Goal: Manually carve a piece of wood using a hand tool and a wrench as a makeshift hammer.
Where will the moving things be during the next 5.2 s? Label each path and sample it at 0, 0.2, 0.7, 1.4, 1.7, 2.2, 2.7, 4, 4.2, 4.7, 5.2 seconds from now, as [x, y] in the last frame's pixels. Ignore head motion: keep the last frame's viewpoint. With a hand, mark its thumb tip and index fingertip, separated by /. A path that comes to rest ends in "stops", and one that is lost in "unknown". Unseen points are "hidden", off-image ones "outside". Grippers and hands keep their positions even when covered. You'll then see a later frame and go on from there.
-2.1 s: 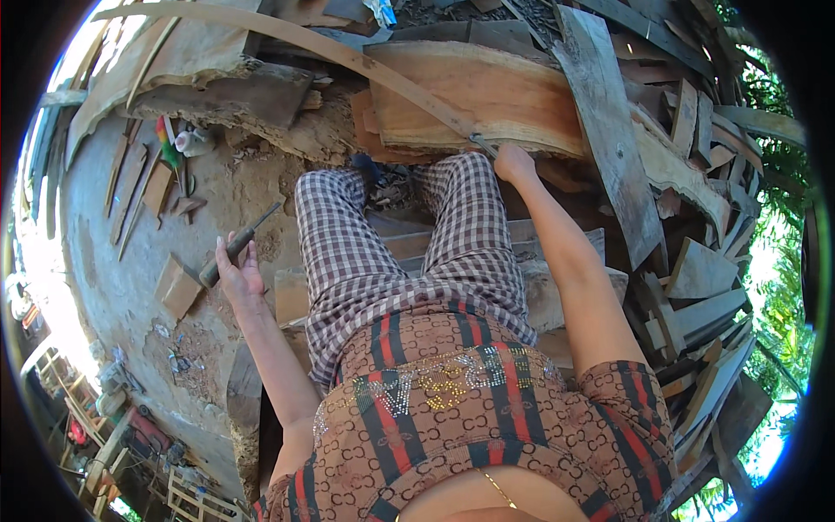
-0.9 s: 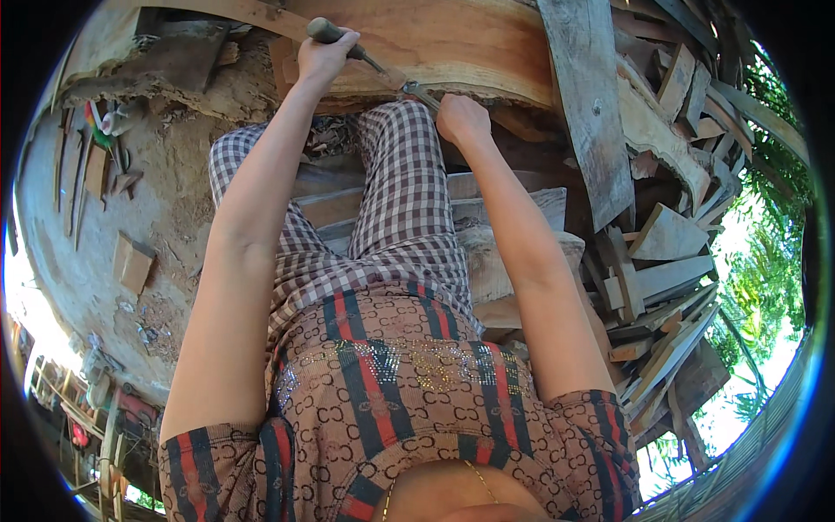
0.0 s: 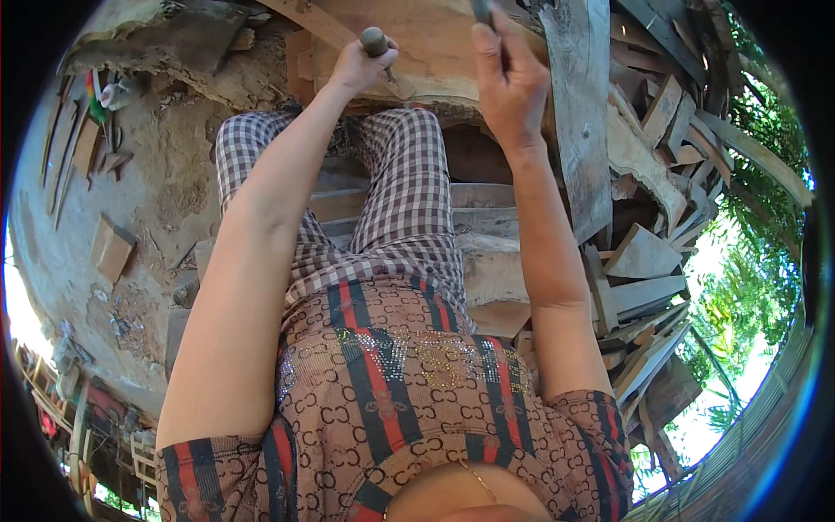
wooden-handled chisel: [380, 52] [383, 49] [384, 52] [386, 53] [392, 53] [385, 56] [360, 37] [382, 64] [392, 65] [393, 57] [401, 62]
steel combination wrench: [481, 13] [392, 43] [394, 33] [442, 0] [412, 22] [471, 70] [458, 129] [438, 108] [441, 114] [506, 33] [405, 26]
left hand: [401, 54]/[398, 49] [402, 54]/[399, 49] [403, 51]/[401, 47] [405, 56]/[404, 53] [408, 61]/[405, 58] [401, 60]/[400, 56] [371, 29]/[373, 26] [398, 58]/[398, 55] [405, 62]/[404, 57] [412, 67]/[411, 60] [417, 66]/[416, 62]
right hand: [473, 51]/[482, 35] [429, 63]/[429, 45] [427, 59]/[427, 41] [417, 17]/outside [426, 47]/[428, 24] [478, 112]/[477, 108] [467, 150]/[475, 154] [459, 126]/[459, 129] [457, 131]/[457, 135] [494, 69]/[499, 60] [418, 40]/outside

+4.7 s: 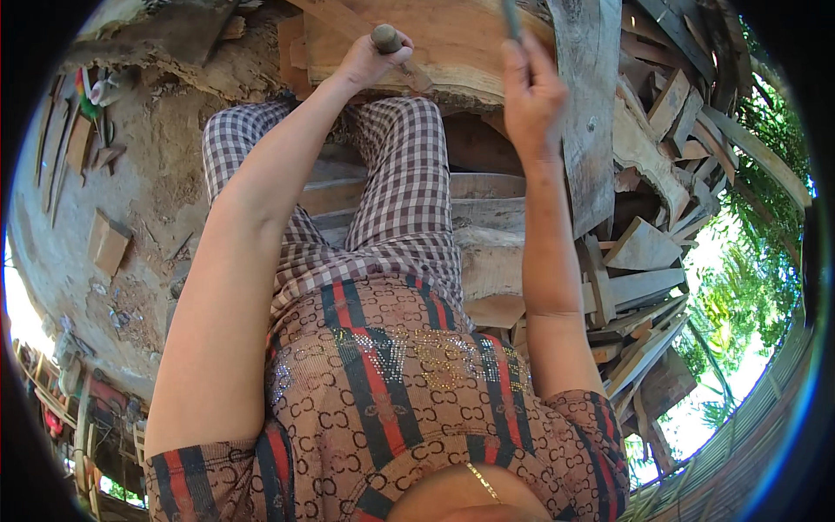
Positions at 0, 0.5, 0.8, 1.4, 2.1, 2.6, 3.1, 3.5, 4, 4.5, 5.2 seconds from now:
wooden-handled chisel: [389, 43] [397, 48] [411, 53] [392, 62] [391, 58] [399, 36] [413, 31] [423, 28] [437, 39] [444, 46] [441, 48]
steel combination wrench: [511, 21] [403, 15] [431, 30] [468, 63] [466, 129] [475, 92] [470, 94] [519, 41] hidden hidden [487, 102]
left hand: [409, 53]/[408, 46] [414, 52]/[413, 48] [428, 65]/[427, 58] [412, 70]/[410, 63] [401, 49]/[400, 47] [410, 30]/[410, 29] [422, 21]/[418, 19] [446, 34]/[444, 28] [449, 29]/[446, 26] [456, 35]/[453, 30] [452, 56]/[451, 50]
right hand: [498, 59]/[503, 49] [419, 32]/outside [460, 67]/[463, 47] [481, 109]/[484, 105] [475, 152]/[480, 153] [481, 117]/[490, 124] [473, 117]/[480, 125] [517, 58]/[517, 60] outside [518, 11]/outside [500, 123]/[504, 128]

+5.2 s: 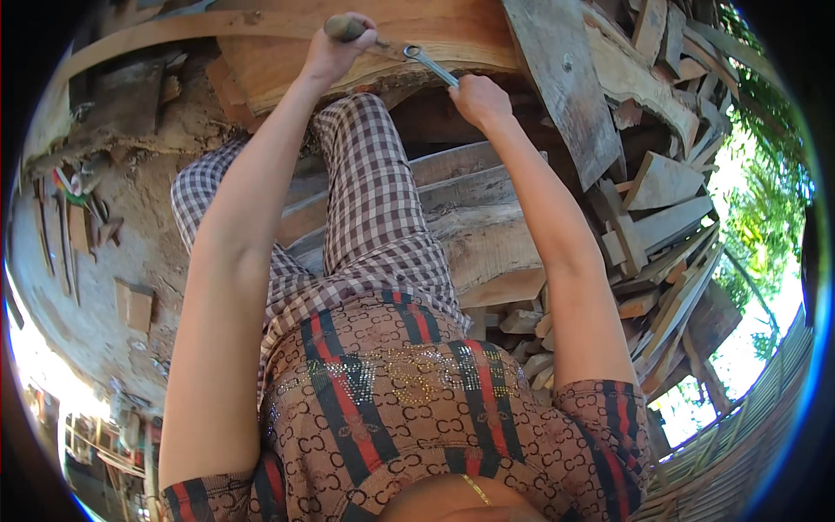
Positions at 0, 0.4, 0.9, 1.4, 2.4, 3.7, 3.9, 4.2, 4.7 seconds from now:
wooden-handled chisel: [361, 34] [349, 27] [359, 14] [373, 20] [385, 28] [344, 25] [365, 58] [306, 68] [305, 56]
steel combination wrench: [437, 70] [420, 58] [421, 57] [421, 56] hidden [421, 78] [420, 75] [410, 68] [408, 64]
left hand: [376, 37]/[374, 31] [360, 23]/[360, 17] [366, 1]/outside outside outside/[391, 6] [361, 11]/[355, 31] [381, 56]/[372, 50] [325, 57]/[318, 60] [299, 39]/[301, 42]
right hand: [457, 89]/[465, 92] [436, 71]/[437, 76] [441, 69]/[442, 72] [441, 64]/[441, 67] outside [439, 102]/[444, 106] [425, 99]/[425, 102] [420, 83]/[423, 84] [427, 73]/[430, 72]

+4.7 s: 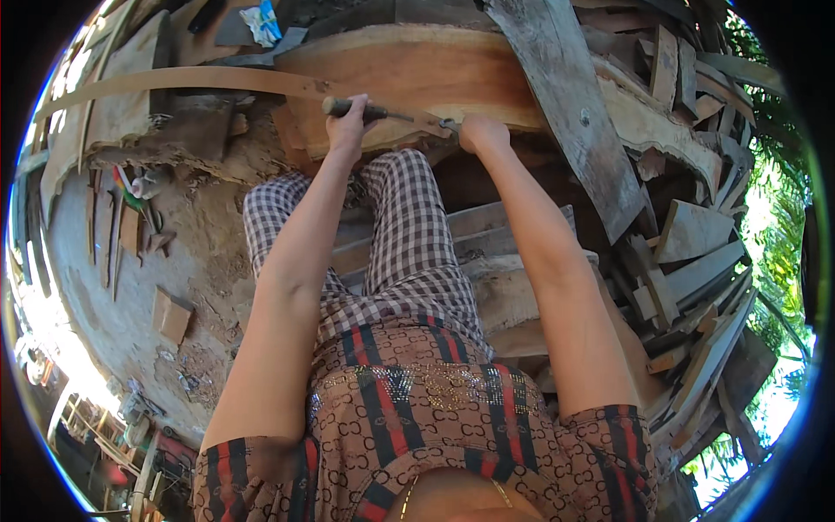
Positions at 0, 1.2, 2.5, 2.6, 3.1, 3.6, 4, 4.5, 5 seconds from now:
wooden-handled chisel: [368, 111] [413, 98] [394, 109] [391, 108] [396, 110] [400, 107] [405, 110] [413, 112] [412, 117]
steel combination wrench: [453, 125] [425, 80] [468, 155] [467, 155] [452, 133] [415, 86] hidden hidden hidden
left hand: [363, 96]/[364, 98] [432, 99]/[426, 98] [396, 94]/[394, 95] [393, 95]/[392, 95] [400, 99]/[398, 97] [405, 99]/[402, 94] [403, 98]/[401, 97] [412, 99]/[411, 98] [411, 102]/[411, 103]
right hand: [469, 133]/[471, 133] [450, 114]/[451, 93] [480, 175]/[488, 180] [480, 176]/[488, 181] [428, 43]/[432, 33] [378, 78]/[376, 54] [363, 60]/[357, 48] [375, 63]/[368, 46] [401, 49]/[405, 41]

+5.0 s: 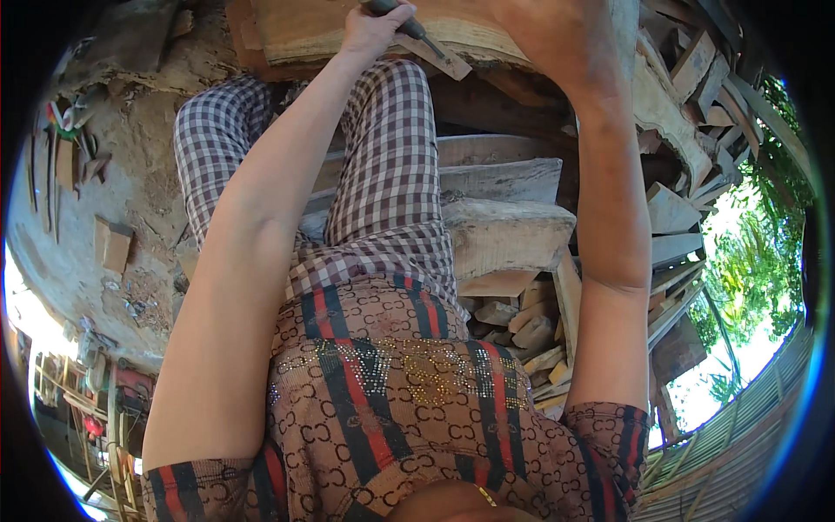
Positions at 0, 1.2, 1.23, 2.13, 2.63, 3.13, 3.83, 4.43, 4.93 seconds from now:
wooden-handled chisel: [407, 23] [143, 199] [142, 199] [111, 243] [134, 138] [178, 144] outside outside [331, 18]
steel combination wrench: hidden [503, 88] [497, 92] [478, 86] [419, 51] outside [522, 2] [564, 211] [527, 252]
long curved wooden strip: [437, 55] [437, 55] [437, 55] [437, 55] [437, 55] outside outside outside outside
left hand: [411, 6]/[409, 6] [121, 232]/[125, 217] [122, 229]/[126, 214] [105, 267]/[109, 260] [104, 167]/[113, 159] [150, 122]/[156, 123] outside outside outside
right hand: outside [501, 104]/[511, 105] [495, 112]/[507, 112] [482, 108]/[488, 111] [426, 83]/[432, 81] outside [511, 40]/[519, 43] [519, 238]/[525, 241] [498, 265]/[499, 264]

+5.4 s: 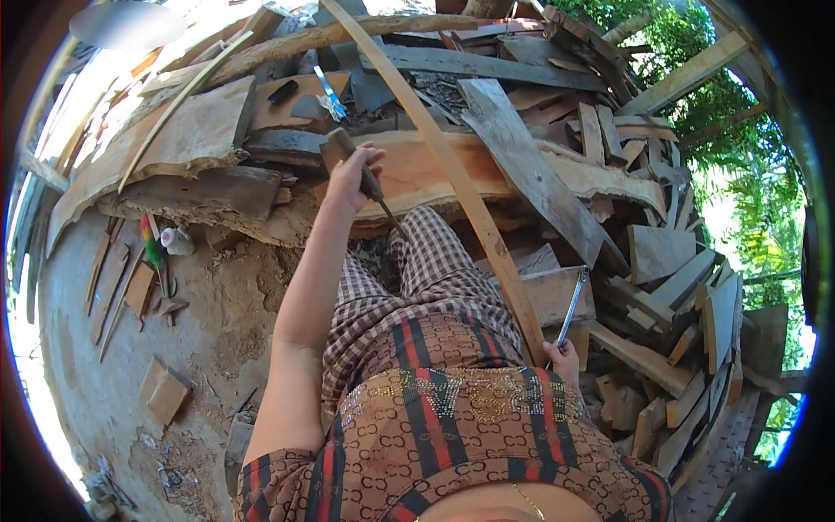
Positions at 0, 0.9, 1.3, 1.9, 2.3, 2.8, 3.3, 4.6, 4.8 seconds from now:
wooden-handled chisel: [368, 180] [376, 191] [411, 181] [422, 170] [382, 160] [382, 175] [385, 158] [437, 179] [446, 171]
steel combination wrench: [570, 313] [528, 288] [538, 304] [542, 290] [467, 227] [465, 242] [507, 225] [512, 253] [511, 253]
long curved wooden strip: [441, 150] [441, 171] [448, 177] [459, 170] [405, 141] [401, 144] [452, 158] [453, 163] [456, 170]
left hand: [369, 150]/[370, 146] [387, 162]/[389, 168] [432, 162]/[426, 166] [443, 152]/[437, 158] [403, 140]/[397, 147] [403, 152]/[399, 159] [402, 131]/[397, 130] [444, 150]/[437, 145] [452, 146]/[445, 140]
right hand: [545, 345]/[553, 349] [518, 328]/[519, 328] [524, 340]/[525, 338] [528, 322]/[530, 324] [453, 258]/[453, 256] [447, 259]/[446, 257] [489, 248]/[501, 252] [492, 275]/[501, 283] [492, 277]/[501, 285]

